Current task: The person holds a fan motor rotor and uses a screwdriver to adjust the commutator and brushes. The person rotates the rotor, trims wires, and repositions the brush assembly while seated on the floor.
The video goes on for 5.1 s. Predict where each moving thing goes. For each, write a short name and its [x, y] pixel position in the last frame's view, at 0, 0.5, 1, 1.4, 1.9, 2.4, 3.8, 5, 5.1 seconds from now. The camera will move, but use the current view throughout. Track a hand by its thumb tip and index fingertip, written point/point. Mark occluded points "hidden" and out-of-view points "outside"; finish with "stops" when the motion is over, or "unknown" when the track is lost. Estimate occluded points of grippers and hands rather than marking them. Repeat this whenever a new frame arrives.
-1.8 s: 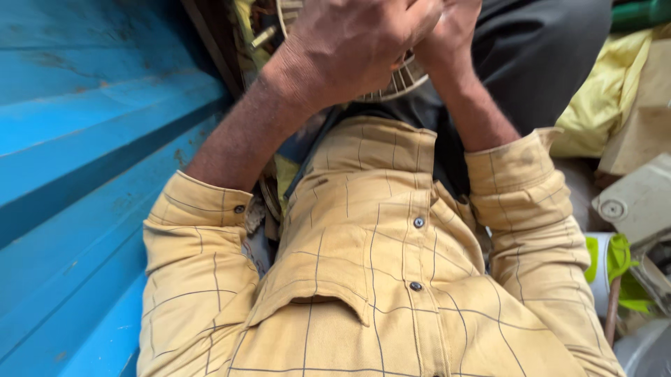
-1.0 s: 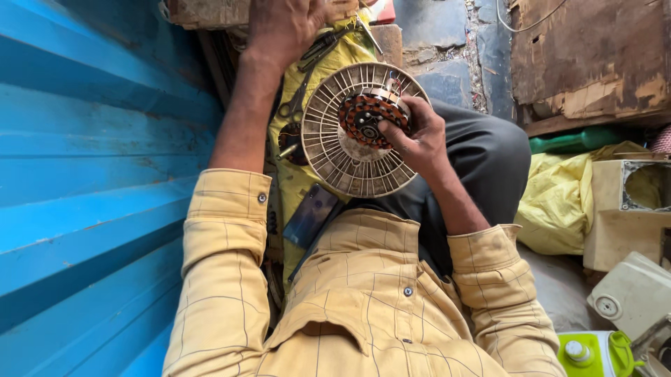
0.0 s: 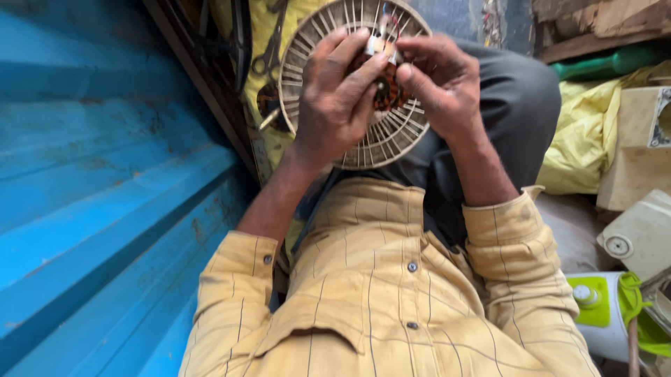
copper-wound fan motor rotor with shaft: [382, 82] [382, 84] [364, 80] [343, 116] [346, 129] [336, 117] [401, 119] [397, 116] [391, 119]
left hand: [371, 82]/[380, 56] [369, 77]/[382, 58] [346, 96]/[322, 43] [312, 106]/[333, 65] [271, 104]/[353, 79] [267, 103]/[322, 80] [402, 185]/[365, 69] [375, 93]/[371, 70] [379, 87]/[376, 77]
right hand: [402, 72]/[402, 45] [396, 73]/[397, 51] [392, 107]/[395, 85] [351, 161]/[361, 113] [432, 98]/[445, 83] [411, 110]/[423, 90] [487, 80]/[411, 66] [413, 95]/[414, 81] [403, 100]/[408, 85]

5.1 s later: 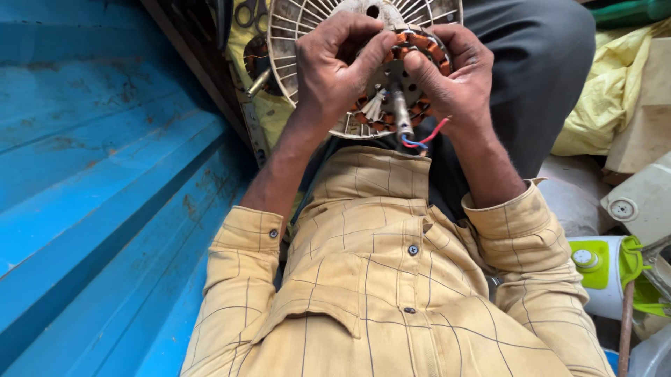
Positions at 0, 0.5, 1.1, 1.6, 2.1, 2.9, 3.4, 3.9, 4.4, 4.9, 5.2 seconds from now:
copper-wound fan motor rotor with shaft: [398, 80] [389, 76] [388, 80] [387, 80] [392, 80] [394, 83] [393, 91] [385, 92] [394, 82] [390, 88] [390, 87]
left hand: [385, 41]/[382, 29] [375, 36]/[366, 35] [388, 42]/[381, 34] [367, 21]/[373, 15] [376, 60]/[407, 32] [380, 60]/[404, 34] [383, 72]/[400, 56] [366, 107]/[373, 57] [366, 100]/[379, 87] [365, 106]/[382, 92] [365, 105]/[387, 91]
right hand: [413, 57]/[418, 38] [401, 58]/[410, 41] [394, 68]/[404, 42] [394, 67]/[404, 41] [393, 70]/[402, 42] [383, 80]/[395, 41] [384, 83]/[388, 42] [380, 113]/[401, 69] [395, 109]/[394, 68] [397, 111]/[398, 71] [396, 114]/[401, 78]

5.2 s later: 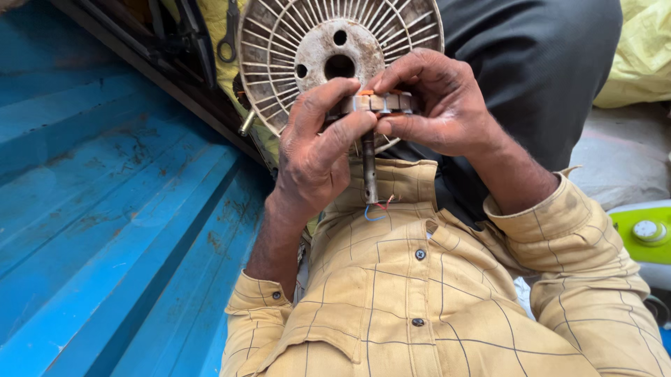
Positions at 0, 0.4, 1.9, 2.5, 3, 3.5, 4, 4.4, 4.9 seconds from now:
copper-wound fan motor rotor with shaft: [372, 105] [358, 105] [375, 104] [371, 109] [374, 102] [369, 107] [361, 81] [366, 88] [361, 83]
left hand: [351, 127]/[368, 113] [325, 111]/[336, 106] [359, 124]/[376, 111] [353, 127]/[358, 103] [374, 123]/[356, 76] [365, 115]/[362, 85] [346, 99]/[338, 72] [373, 104]/[363, 62] [362, 104]/[355, 70]
right hand: [386, 129]/[384, 91] [365, 133]/[367, 85] [382, 126]/[388, 83] [385, 132]/[396, 94] [388, 125]/[398, 83] [376, 112]/[380, 87] [380, 99]/[384, 62] [387, 91]/[384, 60] [375, 93]/[372, 57]

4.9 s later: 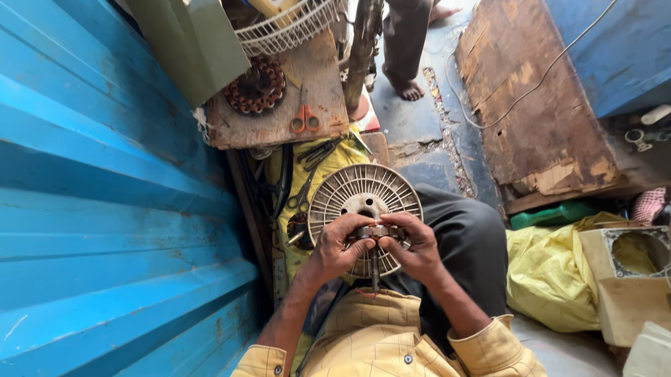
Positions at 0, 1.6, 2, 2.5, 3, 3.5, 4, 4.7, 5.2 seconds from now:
copper-wound fan motor rotor with shaft: [374, 232] [374, 239] [377, 236] [381, 224] [380, 226] [379, 222] [375, 226] [378, 239] [388, 235]
left hand: [373, 243]/[372, 223] [370, 246]/[372, 227] [377, 248]/[376, 219] [378, 235]/[379, 214] [370, 234]/[378, 228] [368, 227]/[375, 218] [369, 237]/[381, 231] [363, 242]/[369, 237] [377, 245]/[390, 233]
right hand: [381, 242]/[383, 222] [528, 173]/[543, 137] [389, 248]/[389, 228] [398, 238]/[395, 215] [394, 239]/[389, 218] [393, 241]/[393, 212] [390, 243]/[389, 220] [376, 248]/[385, 226] [391, 251]/[399, 230]

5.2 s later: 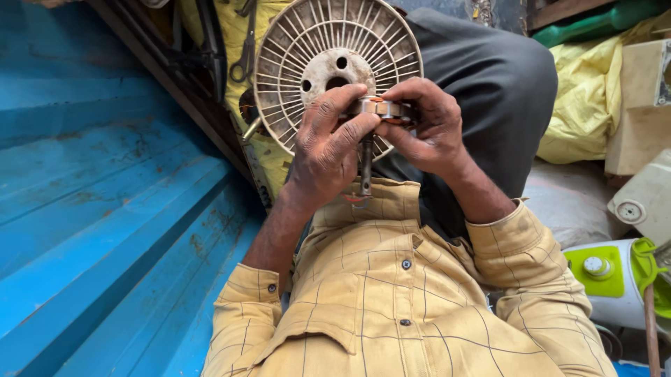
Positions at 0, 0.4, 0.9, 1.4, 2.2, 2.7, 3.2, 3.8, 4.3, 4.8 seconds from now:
copper-wound fan motor rotor with shaft: [373, 110] [365, 106] [364, 113] [367, 113] [353, 109] [355, 109] [361, 105] [382, 93] [355, 109] [357, 118]
left hand: [360, 129]/[375, 114] [340, 113]/[359, 102] [337, 129]/[361, 120] [356, 130]/[373, 118] [347, 125]/[362, 115] [339, 120]/[352, 112] [328, 115]/[343, 108] [364, 119]/[385, 100] [330, 130]/[335, 117] [360, 131]/[355, 99]
right hand: [379, 129]/[388, 98] [370, 130]/[381, 87] [377, 134]/[380, 94] [386, 133]/[378, 100] [379, 131]/[375, 90] [378, 130]/[373, 94] [377, 118]/[383, 89] [393, 114]/[395, 79] [371, 127]/[375, 90] [366, 132]/[366, 100]

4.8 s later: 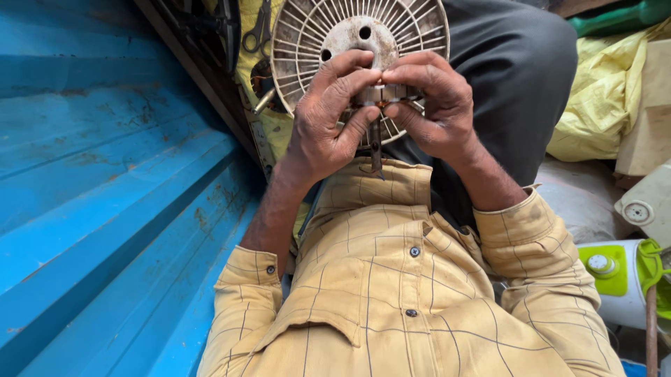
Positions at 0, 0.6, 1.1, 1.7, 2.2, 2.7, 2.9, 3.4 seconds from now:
copper-wound fan motor rotor with shaft: [377, 94] [377, 85] [368, 86] [370, 87] [398, 64] [400, 74] [404, 82] [395, 79]
left hand: [379, 109]/[378, 73] [392, 112]/[381, 48] [367, 98]/[368, 69] [371, 95]/[367, 56] [375, 82]/[391, 67] [384, 86]/[399, 74] [381, 92]/[393, 85] [390, 95]/[406, 85]
right hand: [385, 110]/[388, 76] [389, 103]/[399, 61] [384, 112]/[390, 73] [373, 102]/[383, 69] [411, 85]/[417, 41] [402, 97]/[414, 62] [401, 102]/[414, 66] [402, 105]/[414, 66]

